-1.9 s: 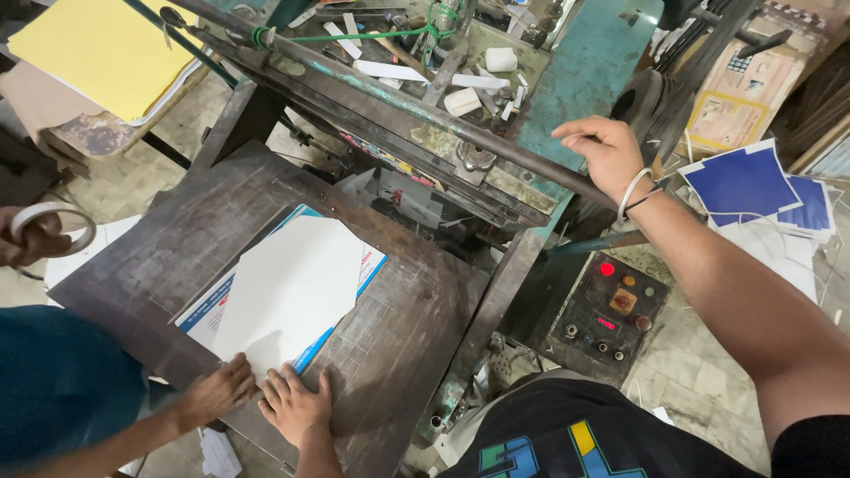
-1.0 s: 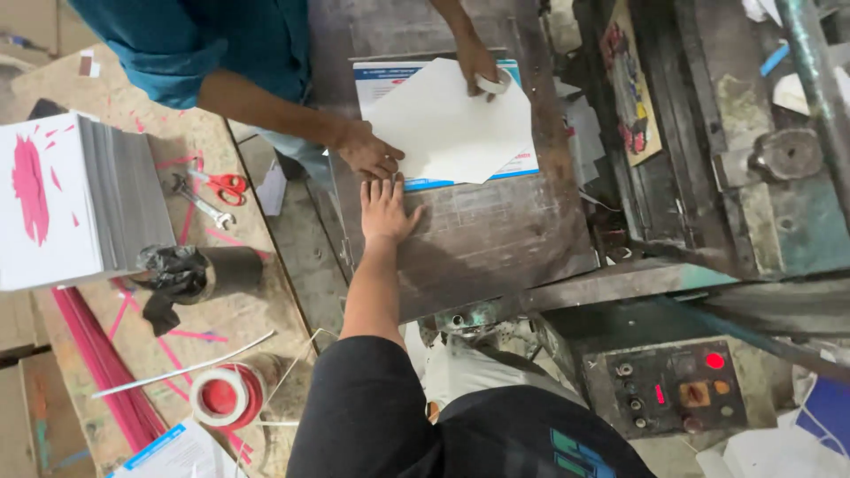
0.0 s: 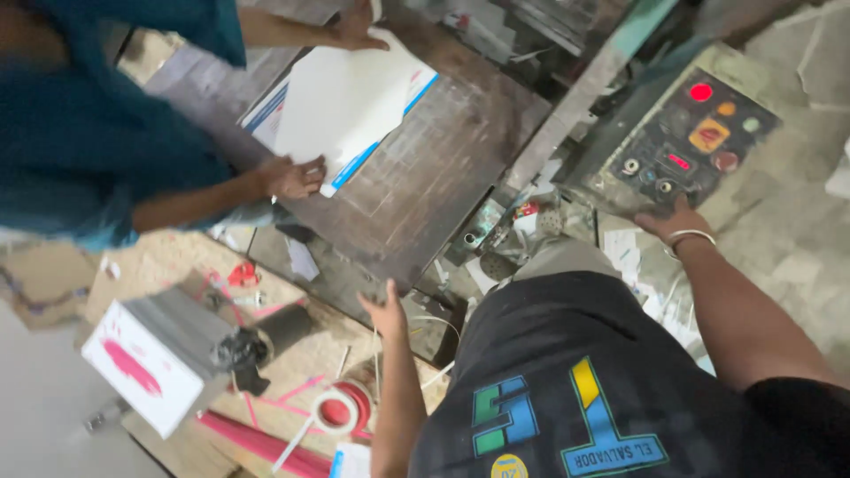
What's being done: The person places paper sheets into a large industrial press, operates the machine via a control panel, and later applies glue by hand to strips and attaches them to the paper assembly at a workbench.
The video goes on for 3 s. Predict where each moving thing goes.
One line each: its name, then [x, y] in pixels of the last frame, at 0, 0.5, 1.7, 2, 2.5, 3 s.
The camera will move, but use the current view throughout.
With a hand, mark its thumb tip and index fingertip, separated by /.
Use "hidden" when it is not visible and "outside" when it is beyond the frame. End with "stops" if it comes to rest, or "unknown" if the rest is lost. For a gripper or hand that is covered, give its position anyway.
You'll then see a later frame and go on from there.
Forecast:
left hand: [396, 281]/[367, 286] [404, 279]/[393, 277] [404, 272]/[390, 281] [402, 273]/[388, 284] [430, 264]/[410, 264] [462, 303]/[445, 297]
right hand: [640, 221]/[687, 192] [626, 230]/[651, 207] [606, 214]/[631, 171] [601, 217]/[626, 173] [610, 241]/[626, 203] [605, 208]/[616, 182]

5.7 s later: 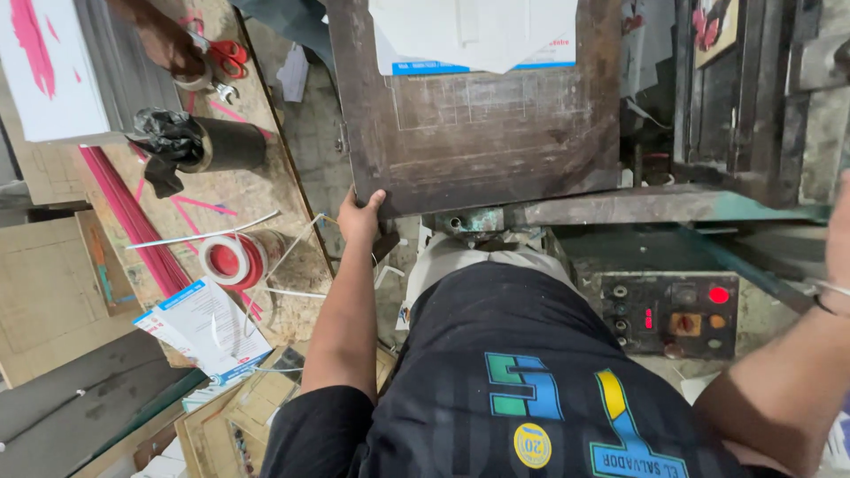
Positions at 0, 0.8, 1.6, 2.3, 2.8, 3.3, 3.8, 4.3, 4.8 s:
stack of white and blue printed paper sheets: [473, 29] [473, 29] [473, 29] [473, 29] [464, 12] outside outside outside [375, 166]
left hand: [383, 193]/[357, 183] [382, 196]/[356, 189] [379, 196]/[349, 189] [396, 124]/[342, 113] [393, 123]/[340, 112] [393, 124]/[340, 112] [392, 123]/[340, 111] [392, 123]/[339, 111] [343, 180]/[376, 161]
right hand: [843, 193]/[832, 204] [835, 181]/outside [828, 192]/outside [553, 88]/[544, 95] [561, 44]/[554, 61] [535, 32]/[555, 25] [534, 16]/[573, 16] [542, 2]/[539, 2] [559, 163]/[558, 145]

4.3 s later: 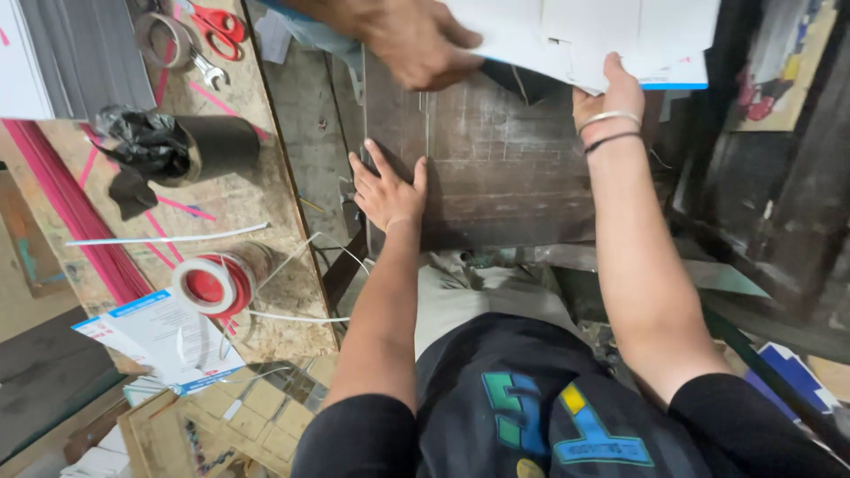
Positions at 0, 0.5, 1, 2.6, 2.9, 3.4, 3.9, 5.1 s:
stack of white and blue printed paper sheets: [584, 33] [584, 166] [336, 348] [197, 466] [242, 433] [251, 353] [291, 277] [245, 298]
left hand: [423, 157]/[364, 137] [365, 223]/[402, 200] [277, 473]/[282, 436] outside outside outside [215, 371]/[213, 362] [193, 400]/[185, 400]
right hand: [615, 52]/[608, 47] [633, 276]/[628, 247] [402, 436]/[395, 397] unknown

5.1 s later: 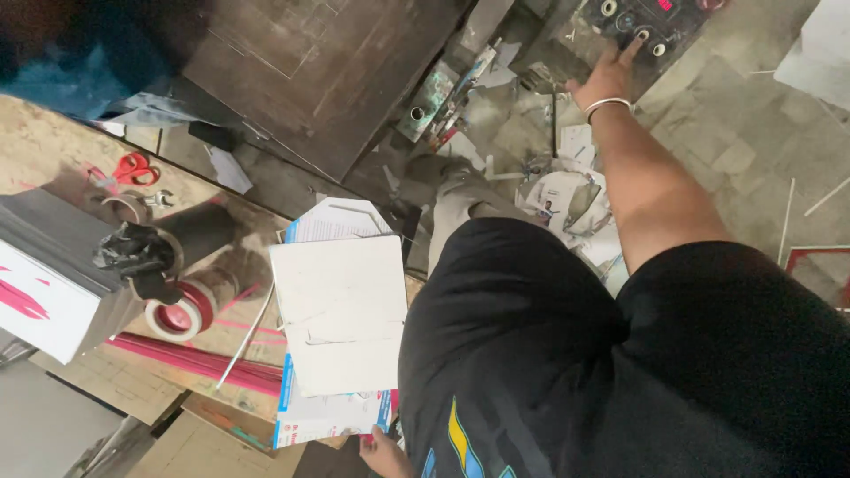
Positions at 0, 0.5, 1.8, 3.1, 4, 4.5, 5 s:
stacked red and white tape rolls: [179, 313] [179, 313] [259, 437] [223, 292] stops
left hand: [373, 420]/[374, 428] [405, 401]/[388, 411] [307, 405]/[256, 474] [221, 332]/[215, 386] unknown
right hand: [566, 88]/[613, 41] [493, 92]/[508, 44] [290, 450]/[213, 468] [296, 242]/[261, 228] unknown

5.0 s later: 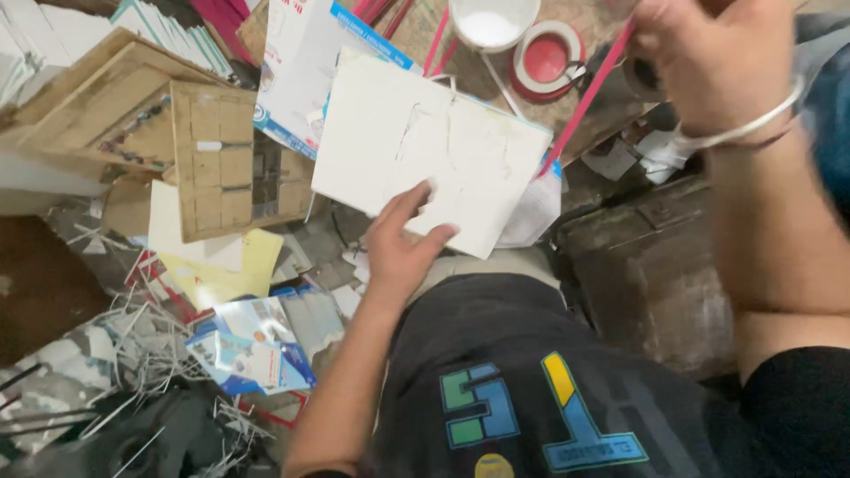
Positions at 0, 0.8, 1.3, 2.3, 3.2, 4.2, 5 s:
stack of white and blue printed paper sheets: [432, 151] [432, 151] [432, 151] [432, 151] [432, 151] [491, 172] [477, 170]
pink pointed strip: [584, 100] [449, 239] [432, 246] [438, 177] [474, 158] [492, 170] [444, 144]
pink pointed strip: hidden [414, 202] [323, 135] [396, 126] [397, 103] hidden [422, 109]
left hand: [453, 228]/[426, 184] [395, 229]/[400, 222] [320, 163]/[321, 157] [374, 138]/[373, 133] [384, 123]/[382, 122] [386, 139]/[378, 107] [411, 122]/[416, 117]
right hand: [646, 5]/outside [449, 234]/[449, 229] [435, 241]/[433, 235] [436, 176]/[444, 170] [478, 148]/[477, 146] [498, 156]/[498, 154] [451, 133]/[455, 130]

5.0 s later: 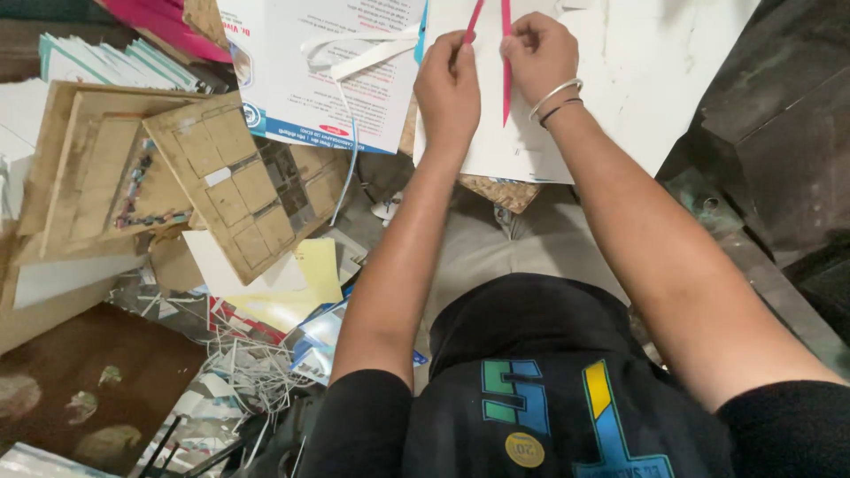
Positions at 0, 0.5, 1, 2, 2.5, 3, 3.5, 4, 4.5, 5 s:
pink pointed strip: [506, 60] [520, 48] [505, 46] [518, 66] [515, 66] [507, 83] [514, 94] [514, 89] [515, 83] [509, 83]
pink pointed strip: [474, 20] outside outside [507, 57] [511, 63] [507, 83] [514, 94] [514, 89] [515, 83] [509, 83]
left hand: [466, 47]/[467, 36] outside outside [494, 96]/[497, 86] [498, 96]/[501, 88] [520, 137]/[495, 110] [522, 146]/[501, 118] [523, 143]/[502, 116] [521, 141]/[500, 114] [519, 140]/[496, 112]
right hand: [512, 39]/[516, 33] [523, 26]/[521, 29] [517, 13]/[517, 18] [514, 78]/[523, 74] [508, 75]/[520, 66] [515, 50]/[537, 40] outside unknown

